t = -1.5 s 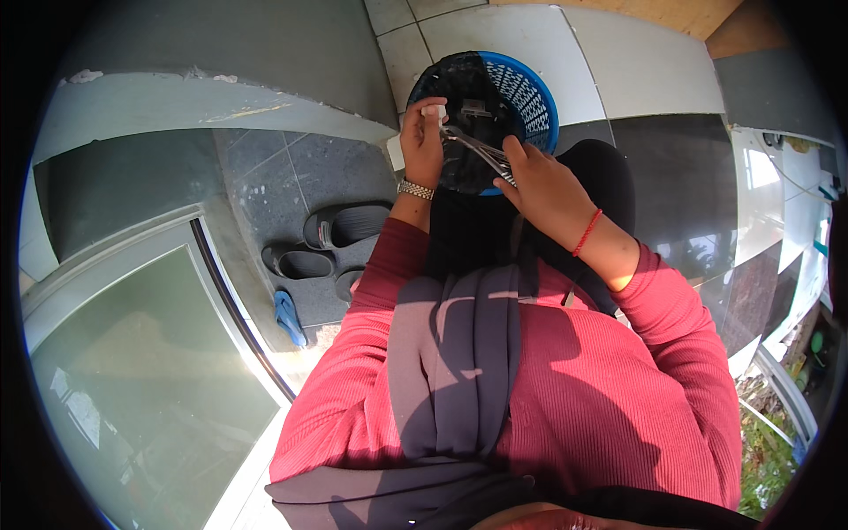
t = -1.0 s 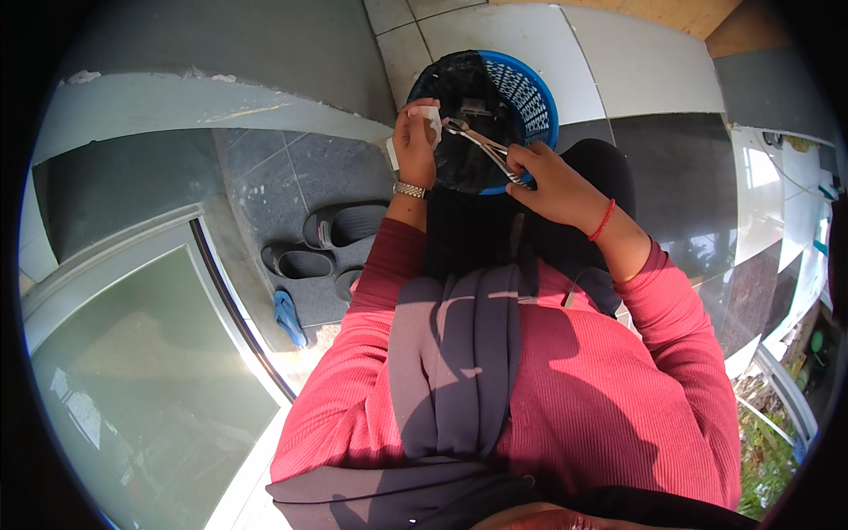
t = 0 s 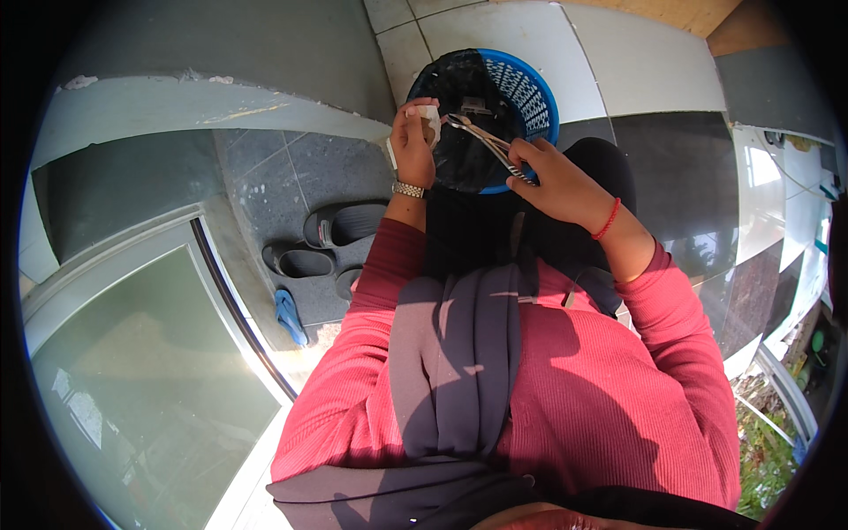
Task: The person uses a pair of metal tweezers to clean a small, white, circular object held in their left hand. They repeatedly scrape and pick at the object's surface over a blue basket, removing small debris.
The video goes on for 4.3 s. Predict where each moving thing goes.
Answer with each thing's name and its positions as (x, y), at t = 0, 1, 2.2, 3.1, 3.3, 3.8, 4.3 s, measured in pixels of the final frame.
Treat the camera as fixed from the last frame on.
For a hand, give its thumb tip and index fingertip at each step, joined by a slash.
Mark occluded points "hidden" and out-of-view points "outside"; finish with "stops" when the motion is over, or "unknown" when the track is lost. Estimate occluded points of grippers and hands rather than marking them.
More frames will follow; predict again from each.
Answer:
white horseshoe-shaped dental cast: (429, 118) (425, 114) (421, 116) (437, 124) (443, 127) (445, 131) (446, 135)
metal plier-like tweezers: (486, 140) (472, 150) (473, 156) (484, 149) (492, 148) (496, 150) (500, 149)
left hand: (407, 108)/(429, 102) (410, 109)/(426, 99) (392, 109)/(413, 97) (398, 104)/(427, 102) (412, 104)/(439, 104) (422, 104)/(450, 106) (428, 107)/(451, 113)
right hand: (511, 182)/(517, 165) (498, 201)/(497, 178) (504, 214)/(502, 186) (520, 214)/(509, 184) (533, 206)/(515, 177) (539, 209)/(522, 179) (540, 196)/(528, 153)

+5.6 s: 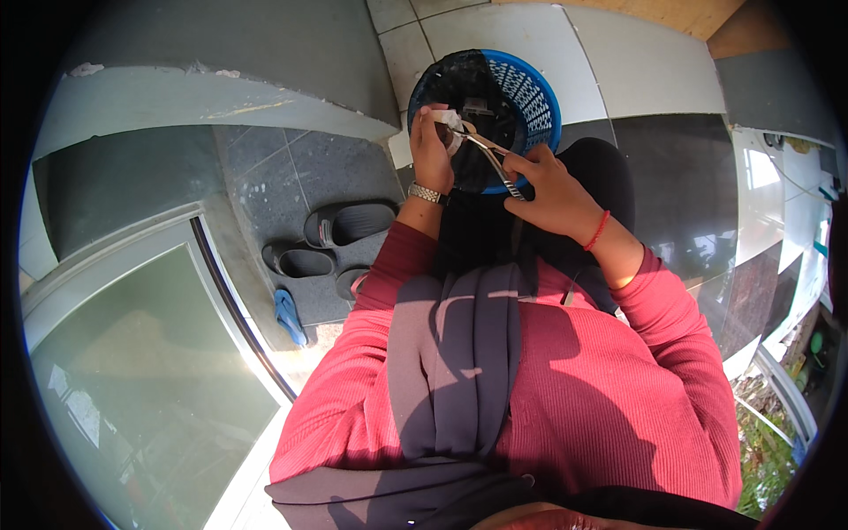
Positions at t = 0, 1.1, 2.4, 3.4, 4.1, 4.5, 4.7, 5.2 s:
white horseshoe-shaped dental cast: (450, 126) (447, 122) (441, 123) (427, 127) (438, 135) (448, 134) (448, 133) (449, 124)
metal plier-like tweezers: (488, 151) (489, 145) (489, 135) (488, 137) (492, 139) (500, 138) (496, 135) (495, 126)
left hand: (423, 109)/(445, 108) (434, 102)/(451, 107) (420, 98)/(443, 108) (399, 123)/(427, 104) (416, 114)/(442, 116) (429, 109)/(453, 117) (430, 106)/(454, 115) (440, 98)/(456, 112)
right hand: (510, 203)/(513, 179) (497, 165)/(523, 187) (516, 190)/(515, 166) (537, 172)/(528, 159) (539, 174)/(521, 156) (539, 170)/(524, 144) (529, 163)/(529, 133) (514, 146)/(538, 129)

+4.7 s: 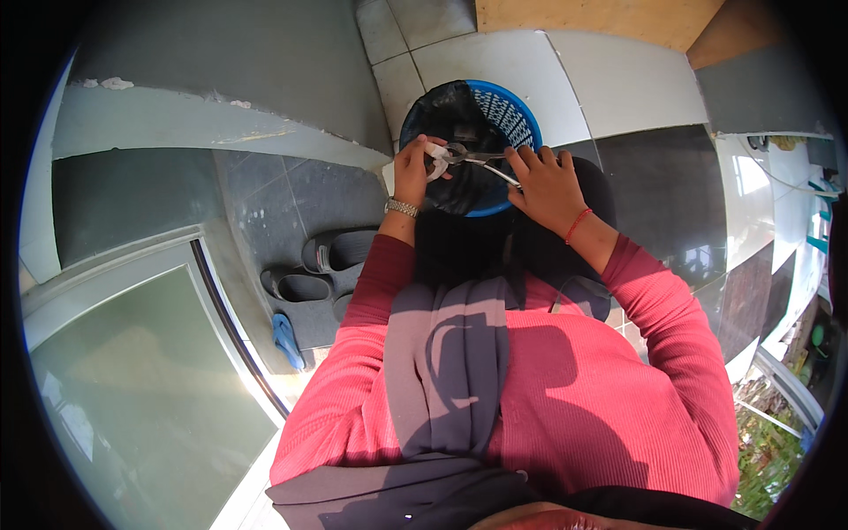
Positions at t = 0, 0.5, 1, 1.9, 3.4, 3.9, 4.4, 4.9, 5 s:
right hand: (514, 185)/(513, 157) (500, 170)/(522, 153) (500, 167)/(523, 156) (522, 197)/(521, 181) (518, 179)/(522, 163) (520, 198)/(519, 181) (523, 200)/(506, 178) (513, 180)/(512, 144) (513, 177)/(515, 149)

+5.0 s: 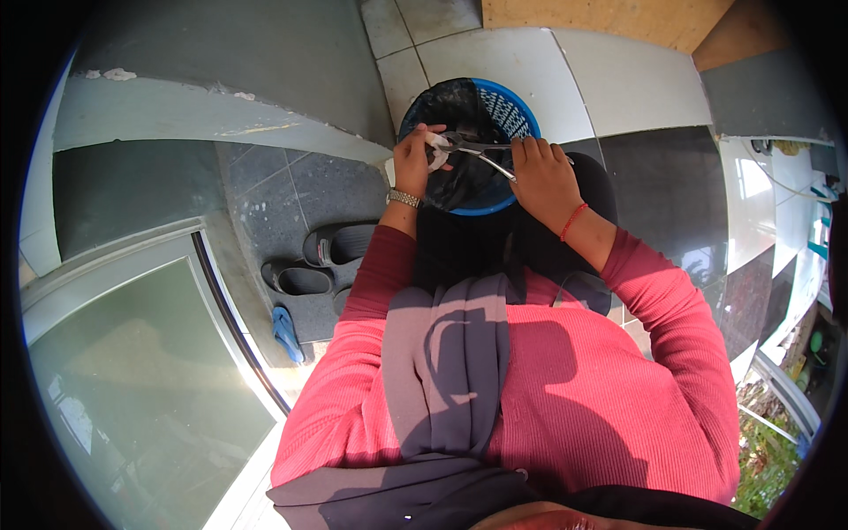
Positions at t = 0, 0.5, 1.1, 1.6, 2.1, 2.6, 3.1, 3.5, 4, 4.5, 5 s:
white horseshoe-shaped dental cast: (439, 151) (442, 152) (431, 146) (440, 144) (430, 146) (436, 146) (435, 149) (425, 148) (429, 134) (444, 129) (446, 149)
metal plier-like tweezers: (484, 154) (486, 154) (489, 152) (491, 141) (498, 165) (485, 164) (478, 166) (473, 131) (447, 102) (455, 90) (487, 128)
left hand: (421, 124)/(444, 132) (428, 127)/(447, 135) (397, 131)/(426, 121) (412, 136)/(445, 119) (453, 160)/(430, 116) (461, 162)/(436, 122) (459, 162)/(438, 131) (447, 159)/(433, 125) (448, 140)/(429, 103) (415, 114)/(442, 105) (420, 130)/(442, 129)
right hand: (516, 174)/(519, 147) (518, 173)/(522, 157) (508, 197)/(512, 183) (511, 190)/(509, 176) (530, 214)/(521, 193) (519, 216)/(509, 190) (513, 214)/(505, 191) (487, 187)/(486, 176) (442, 150)/(454, 135) (461, 141)/(462, 129) (506, 178)/(505, 170)

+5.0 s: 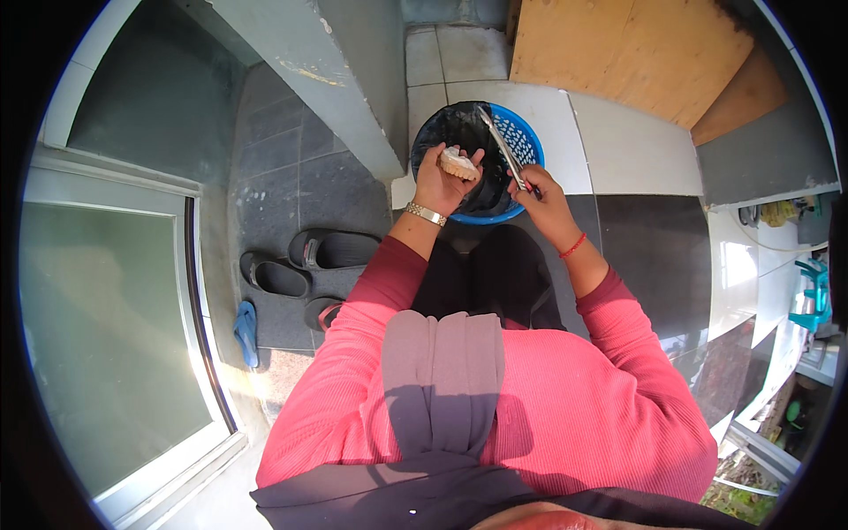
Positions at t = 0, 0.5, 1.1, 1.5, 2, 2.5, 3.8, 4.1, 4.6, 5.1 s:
metal plier-like tweezers: (502, 146) (489, 190) (490, 181) (493, 181) (489, 180) stops
right hand: (511, 195)/(511, 188) (514, 243)/(513, 219) (517, 221)/(511, 202) (524, 217)/(517, 197) (506, 207)/(515, 180) (498, 202)/(516, 198) (505, 209)/(511, 204) (508, 203)/(522, 200) (504, 197)/(521, 200) (503, 193)/(522, 200)

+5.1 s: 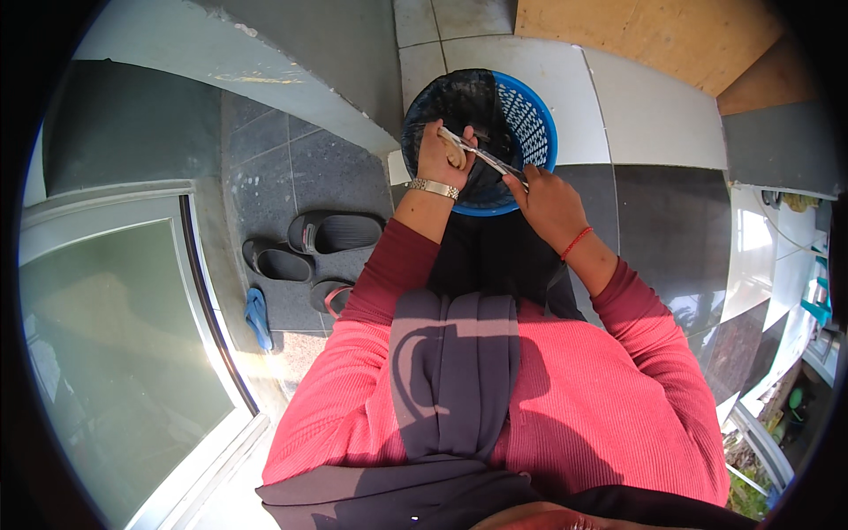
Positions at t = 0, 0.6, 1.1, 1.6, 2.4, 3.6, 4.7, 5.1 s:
left hand: (441, 119)/(447, 126) (441, 125)/(449, 132) (446, 130)/(453, 136) (437, 127)/(452, 133) (430, 114)/(465, 106) (435, 120)/(457, 113) (428, 112)/(450, 109) (429, 114)/(447, 103)
right hand: (509, 178)/(531, 183) (508, 173)/(532, 183) (508, 171)/(532, 184) (509, 174)/(532, 187) (521, 228)/(519, 204) (534, 203)/(516, 175) (523, 203)/(531, 193) (506, 212)/(511, 199)

